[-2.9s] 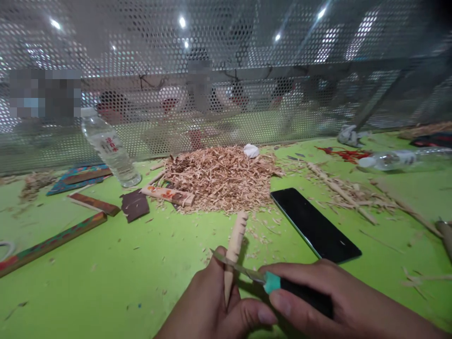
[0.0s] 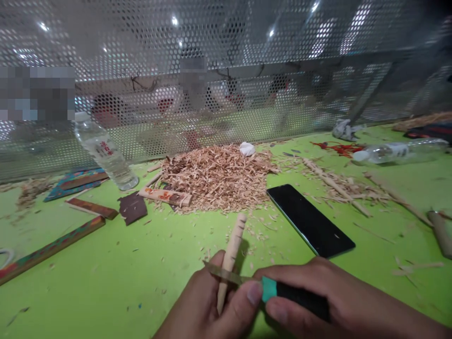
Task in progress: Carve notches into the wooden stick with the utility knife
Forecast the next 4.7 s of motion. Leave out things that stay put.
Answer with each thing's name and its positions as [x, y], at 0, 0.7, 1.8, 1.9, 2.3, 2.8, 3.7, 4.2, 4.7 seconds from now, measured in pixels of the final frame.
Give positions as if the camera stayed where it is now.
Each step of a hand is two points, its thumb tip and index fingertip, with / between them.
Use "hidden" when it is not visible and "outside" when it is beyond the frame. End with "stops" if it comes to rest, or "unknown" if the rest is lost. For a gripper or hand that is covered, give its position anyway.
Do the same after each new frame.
black and teal utility knife: [269, 289] [267, 298] [270, 286] [270, 293] [264, 275] [273, 251] [269, 255] [267, 278] [273, 273]
left hand: [266, 276]/[253, 286] [274, 293]/[273, 320] [268, 279]/[252, 288] [267, 285]/[262, 296] [264, 266]/[256, 296] [262, 272]/[253, 277] [260, 279]/[258, 265] unknown
right hand: [257, 312]/[270, 334] [256, 323]/outside [257, 309]/[267, 331] [257, 310]/[266, 338] [249, 301]/[260, 315] [267, 255]/[277, 294] [266, 260]/[258, 247] [260, 295]/[266, 312] [264, 287]/[266, 308]

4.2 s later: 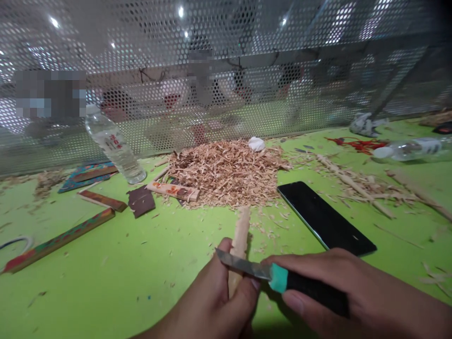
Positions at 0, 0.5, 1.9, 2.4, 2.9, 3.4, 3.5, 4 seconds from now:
notched wooden stick: hidden hidden [245, 244] [245, 248] [244, 249] [240, 244] [239, 241] [235, 239]
black and teal utility knife: [280, 278] [286, 273] [285, 265] [279, 266] [278, 264] [279, 264] [281, 263] [289, 263]
right hand: [273, 295]/[277, 312] [279, 288]/[278, 309] [280, 281]/[278, 298] [275, 283]/[286, 304] [270, 286]/[265, 298] [272, 279]/[283, 301] [273, 273]/[282, 296] [290, 278]/[284, 264]

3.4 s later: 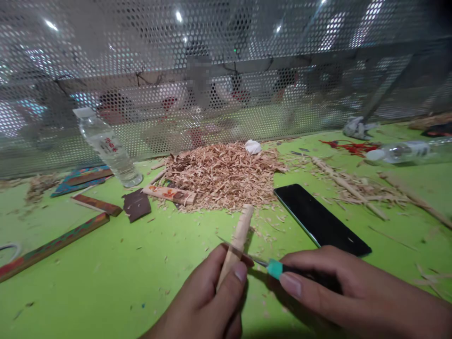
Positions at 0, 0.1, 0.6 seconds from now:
black and teal utility knife: [275, 268] [278, 268] [285, 267]
left hand: [253, 258]/[254, 276] [250, 250]/[253, 274] [245, 239]/[252, 256]
right hand: [269, 285]/[280, 307] [269, 278]/[279, 301] [287, 282]/[281, 268]

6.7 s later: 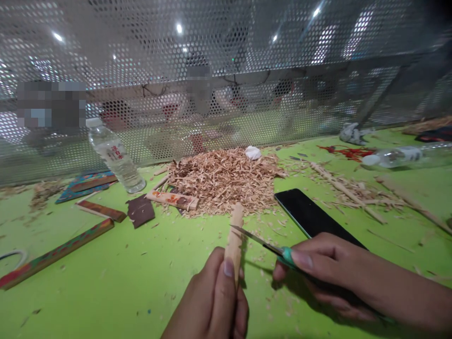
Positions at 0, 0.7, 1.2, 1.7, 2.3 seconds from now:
black and teal utility knife: [289, 256] [289, 256] [289, 256] [287, 257] [294, 273]

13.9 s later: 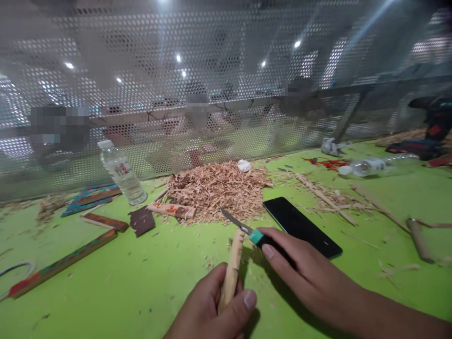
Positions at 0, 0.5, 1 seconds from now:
black and teal utility knife: [258, 238] [287, 208] [306, 188]
left hand: [259, 289]/[250, 293] [259, 286]/[244, 300] [256, 280]/[242, 304]
right hand: [264, 246]/[250, 235] [295, 221]/[289, 218] [301, 195]/[304, 202]

